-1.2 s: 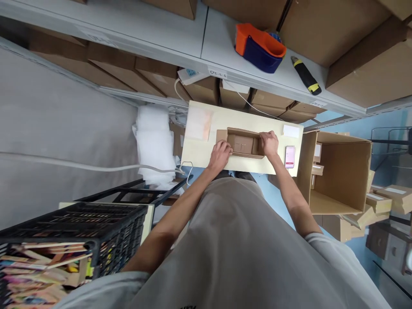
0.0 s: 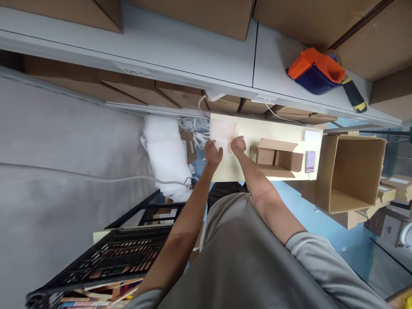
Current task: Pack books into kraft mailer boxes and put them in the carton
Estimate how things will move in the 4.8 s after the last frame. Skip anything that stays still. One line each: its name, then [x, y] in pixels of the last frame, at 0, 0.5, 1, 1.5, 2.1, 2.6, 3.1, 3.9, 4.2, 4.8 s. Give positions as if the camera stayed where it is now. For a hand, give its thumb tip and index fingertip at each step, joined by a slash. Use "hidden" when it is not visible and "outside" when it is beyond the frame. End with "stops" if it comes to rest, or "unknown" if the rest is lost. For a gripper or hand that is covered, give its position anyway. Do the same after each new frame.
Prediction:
small kraft mailer box: [276, 158] [276, 158] [276, 158] [276, 158] [276, 158] [281, 159] [279, 157] [281, 161] [282, 161] [345, 214]
foam-wrapped book: [222, 136] [217, 131] [278, 156] [274, 156] [270, 158] [275, 159] [275, 159] hidden hidden hidden
left hand: [222, 147]/[217, 140] [218, 147]/[214, 142] [262, 145]/[260, 128] [268, 153]/[273, 149] [264, 157]/[269, 152] [265, 158]/[267, 151] [264, 166]/[265, 153] [258, 156]/[260, 155] [256, 155]/[258, 153] [285, 123]/[291, 118]
right hand: [235, 142]/[237, 139] [227, 139]/[223, 138] [292, 154]/[284, 152] [284, 153]/[278, 153] [279, 156]/[274, 156] [293, 158]/[288, 153] [285, 167]/[283, 158] [288, 158]/[285, 157] [287, 157]/[288, 156] [315, 101]/[320, 82]

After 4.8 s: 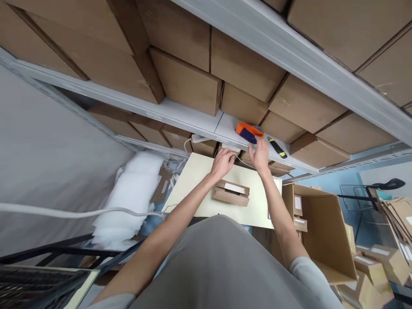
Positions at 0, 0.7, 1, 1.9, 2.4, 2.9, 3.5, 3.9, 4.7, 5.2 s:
orange and blue tape dispenser: [249, 133] [232, 169] [232, 178] [238, 195] [241, 198] [243, 199] [242, 200] [242, 198] [238, 199] [234, 193]
left hand: [232, 158]/[238, 156] [225, 183]/[222, 180] [223, 191]/[223, 189] [223, 198]/[223, 191] [226, 195]/[228, 194] [225, 203]/[227, 201] [226, 201]/[225, 201] [226, 198]/[226, 199] [220, 186]/[216, 190] [216, 186]/[213, 190]
right hand: [249, 147]/[253, 138] [226, 179]/[226, 172] [223, 188]/[224, 180] [241, 202]/[237, 191] [242, 204]/[238, 195] [244, 203]/[240, 197] [244, 205]/[239, 196] [243, 204]/[238, 195] [242, 206]/[241, 198] [235, 197]/[239, 198]

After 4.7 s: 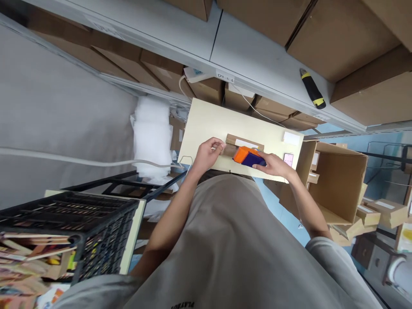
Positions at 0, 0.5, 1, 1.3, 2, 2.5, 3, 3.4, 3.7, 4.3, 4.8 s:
orange and blue tape dispenser: [249, 158] [245, 151] [242, 150] [242, 151] [242, 149] [242, 149] [242, 149] [241, 149] [241, 149] [250, 152] [286, 163]
right hand: [253, 166]/[252, 157] [245, 156]/[250, 156] [241, 153]/[245, 152] [240, 153]/[245, 153] [240, 153]/[247, 153] [238, 153]/[247, 153] [239, 153]/[247, 153] [237, 153]/[245, 152] [236, 154]/[245, 152] [245, 157]/[254, 157] [282, 167]/[289, 169]

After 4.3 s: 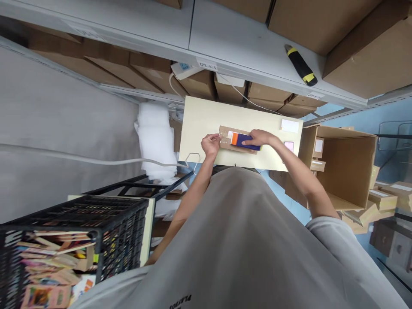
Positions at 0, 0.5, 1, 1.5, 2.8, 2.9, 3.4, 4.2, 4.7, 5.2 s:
small kraft mailer box: [238, 140] [238, 140] [238, 140] [238, 140] [238, 140] [238, 140] [231, 140] [232, 140] [235, 128] [225, 128]
orange and blue tape dispenser: [245, 141] [284, 149] [273, 148] [268, 141] [252, 37] stops
left hand: [220, 137]/[221, 136] [224, 137]/[222, 136] [222, 138]/[221, 137] [214, 140]/[211, 137] [237, 117]/[237, 106] [221, 128]/[219, 118] [224, 142]/[216, 136] [214, 137]/[214, 133] [214, 132]/[215, 129] unknown
right hand: [240, 146]/[250, 146] [279, 154]/[288, 155] [271, 152]/[275, 150] [266, 145]/[270, 147] [257, 48]/[264, 31] [261, 73]/[268, 51] [242, 142]/[252, 136] [253, 140]/[251, 142] [255, 142]/[253, 140] [242, 148]/[241, 144]

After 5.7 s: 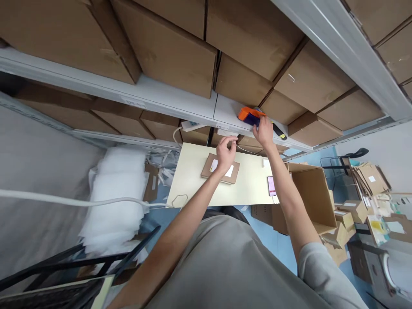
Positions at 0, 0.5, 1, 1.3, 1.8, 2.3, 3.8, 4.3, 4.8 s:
orange and blue tape dispenser: [252, 117] [254, 133] [263, 180] [261, 184] [265, 187] [271, 189] [262, 196] [252, 191] [244, 182]
left hand: [232, 143]/[237, 142] [237, 164]/[237, 162] [260, 193]/[258, 190] [260, 193]/[252, 187] [269, 196]/[265, 191] [268, 204]/[273, 199] [258, 202]/[257, 202] [229, 196]/[229, 199] [221, 183]/[221, 184]
right hand: [254, 126]/[257, 117] [251, 141]/[252, 136] [262, 187]/[250, 186] [258, 193]/[252, 189] [265, 193]/[262, 189] [269, 192]/[266, 191] [261, 200]/[258, 196] [254, 197]/[256, 191] [244, 187]/[247, 183]

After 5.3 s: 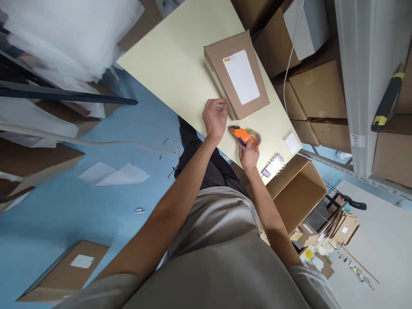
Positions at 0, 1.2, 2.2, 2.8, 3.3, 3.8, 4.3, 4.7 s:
small kraft mailer box: [237, 76] [240, 82] [245, 104] [243, 110] [239, 114] [231, 99] [233, 103] [235, 108]
orange and blue tape dispenser: [245, 137] [235, 137] [249, 133] [249, 155] [256, 139] [237, 143] [257, 154] [253, 146]
left hand: [227, 102]/[226, 101] [239, 107]/[230, 95] [234, 106]/[234, 86] [243, 109]/[238, 87] [249, 114]/[248, 92] [251, 129]/[253, 105] [247, 134]/[254, 111] [238, 139]/[249, 120]
right hand: [240, 143]/[246, 141] [230, 145]/[236, 142] [249, 140]/[248, 135] [247, 161]/[250, 158] [260, 145]/[257, 139] [227, 150]/[227, 147] [256, 162]/[258, 158] [248, 152]/[255, 145]

